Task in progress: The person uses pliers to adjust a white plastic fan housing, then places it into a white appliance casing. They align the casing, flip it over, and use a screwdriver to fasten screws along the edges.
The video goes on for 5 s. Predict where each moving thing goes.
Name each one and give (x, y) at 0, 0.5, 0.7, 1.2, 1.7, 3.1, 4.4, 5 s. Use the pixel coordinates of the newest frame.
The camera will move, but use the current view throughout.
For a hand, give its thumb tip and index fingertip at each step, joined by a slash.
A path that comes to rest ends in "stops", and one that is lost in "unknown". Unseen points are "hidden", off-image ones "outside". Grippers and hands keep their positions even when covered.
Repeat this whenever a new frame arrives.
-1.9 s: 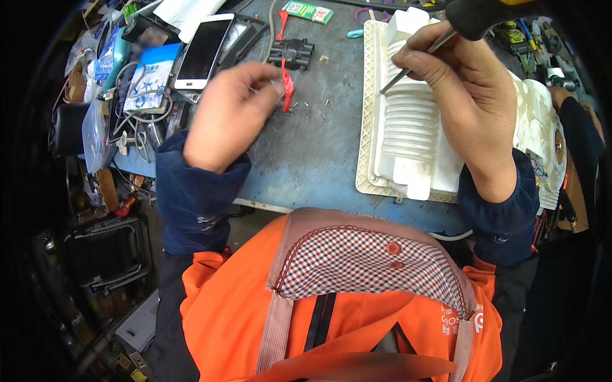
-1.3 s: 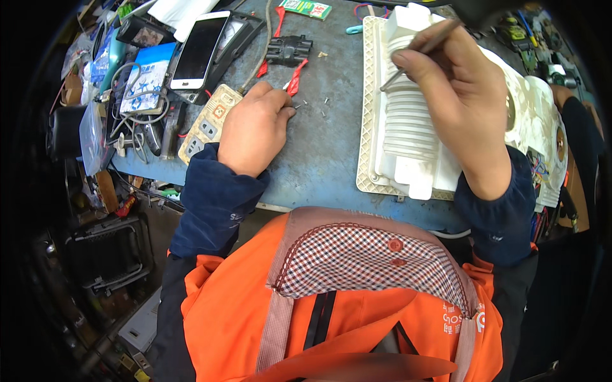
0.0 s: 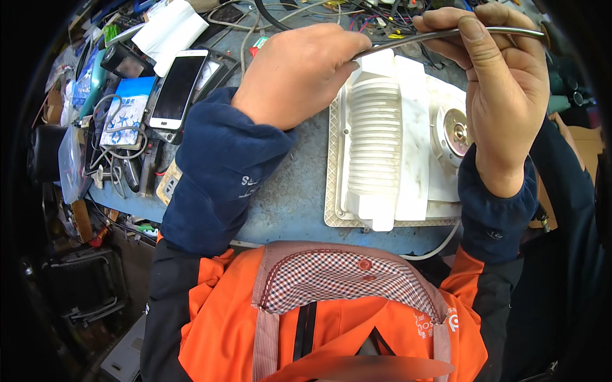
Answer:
long screwdriver with black and yellow handle: (497, 30) outside outside outside outside outside (493, 284) (486, 282)
left hand: (352, 65)/(362, 38) (346, 79)/(335, 69) (345, 80)/(336, 67) (342, 80)/(337, 64) (343, 77)/(340, 64) (341, 78)/(338, 65) (272, 133)/(277, 127) (277, 131)/(276, 126)
right hand: (476, 17)/(486, 13) (397, 5)/outside (388, 10)/(391, 4) (385, 12)/(387, 7) (375, 9)/(380, 11) (379, 16)/(369, 9) (467, 269)/(476, 263) (471, 276)/(473, 267)

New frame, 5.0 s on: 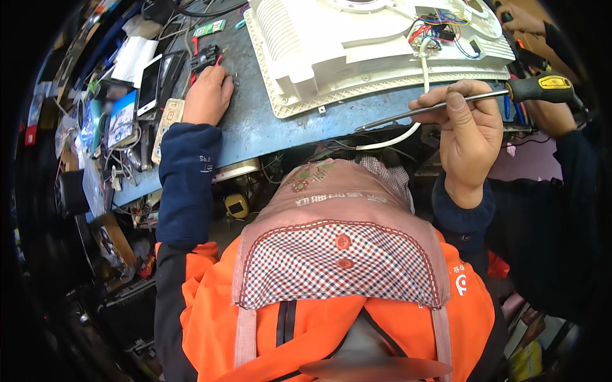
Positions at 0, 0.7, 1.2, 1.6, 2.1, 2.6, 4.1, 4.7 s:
long screwdriver with black and yellow handle: (481, 96) (490, 113) (494, 85) (416, 25) (395, 22) (411, 15) (488, 53) (523, 77)
left hand: (227, 78)/(225, 76) (353, 134)/(372, 117) (366, 112)/(376, 99) (367, 82)/(366, 70) (324, 77)/(322, 67) (199, 91)/(200, 85) (381, 93)/(387, 78) (428, 93)/(440, 84)
right hand: (454, 95)/(449, 86) (453, 107)/(455, 94) (447, 82)/(445, 69) (396, 40)/(396, 34) (379, 37)/(375, 28) (382, 36)/(380, 29) (438, 57)/(446, 50) (485, 74)/(491, 65)

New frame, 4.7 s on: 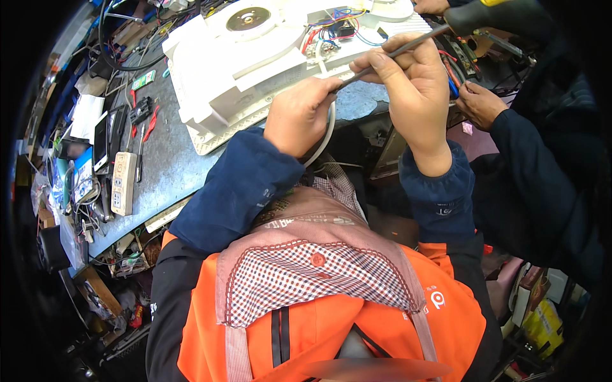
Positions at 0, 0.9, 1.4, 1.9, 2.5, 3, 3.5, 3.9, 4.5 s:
long screwdriver with black and yellow handle: (421, 40) (373, 11) (371, 11) (384, 12) (367, 15) (358, 16) (469, 54) (503, 111) (489, 94)
left hand: (333, 95)/(341, 82) (338, 72)/(338, 56) (277, 108)/(280, 97) (143, 142)/(143, 136) (161, 128)/(159, 128) (140, 134)/(140, 130) (259, 115)/(260, 96) (365, 129)/(388, 115) (368, 120)/(386, 108)
right hand: (376, 54)/(381, 43) (347, 35)/(350, 30) (340, 29)/(344, 24) (355, 24)/(353, 20) (351, 25)/(348, 23) (346, 23)/(344, 21) (429, 45)/(425, 41) (475, 100)/(477, 94) (453, 84)/(454, 81)

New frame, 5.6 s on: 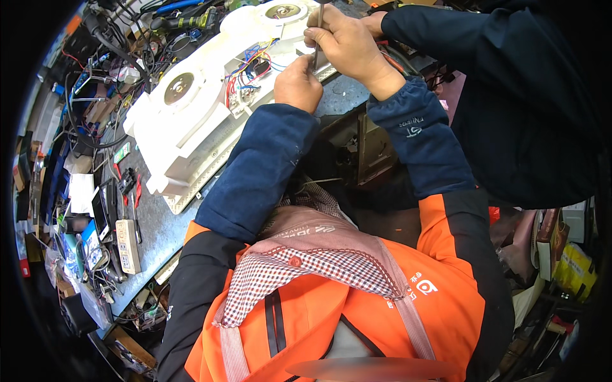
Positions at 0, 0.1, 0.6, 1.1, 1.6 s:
long screwdriver with black and yellow handle: (320, 17) (322, 17) (337, 10) (350, 5) (333, 18)
left hand: (309, 69)/(312, 58) (310, 68)/(313, 58) (307, 79)/(313, 64) (147, 206)/(141, 198) (150, 185)/(148, 182)
right hand: (311, 29)/(315, 25) (310, 29)/(316, 26) (303, 24)/(317, 22) (330, 22)/(328, 19) (321, 30)/(322, 25)

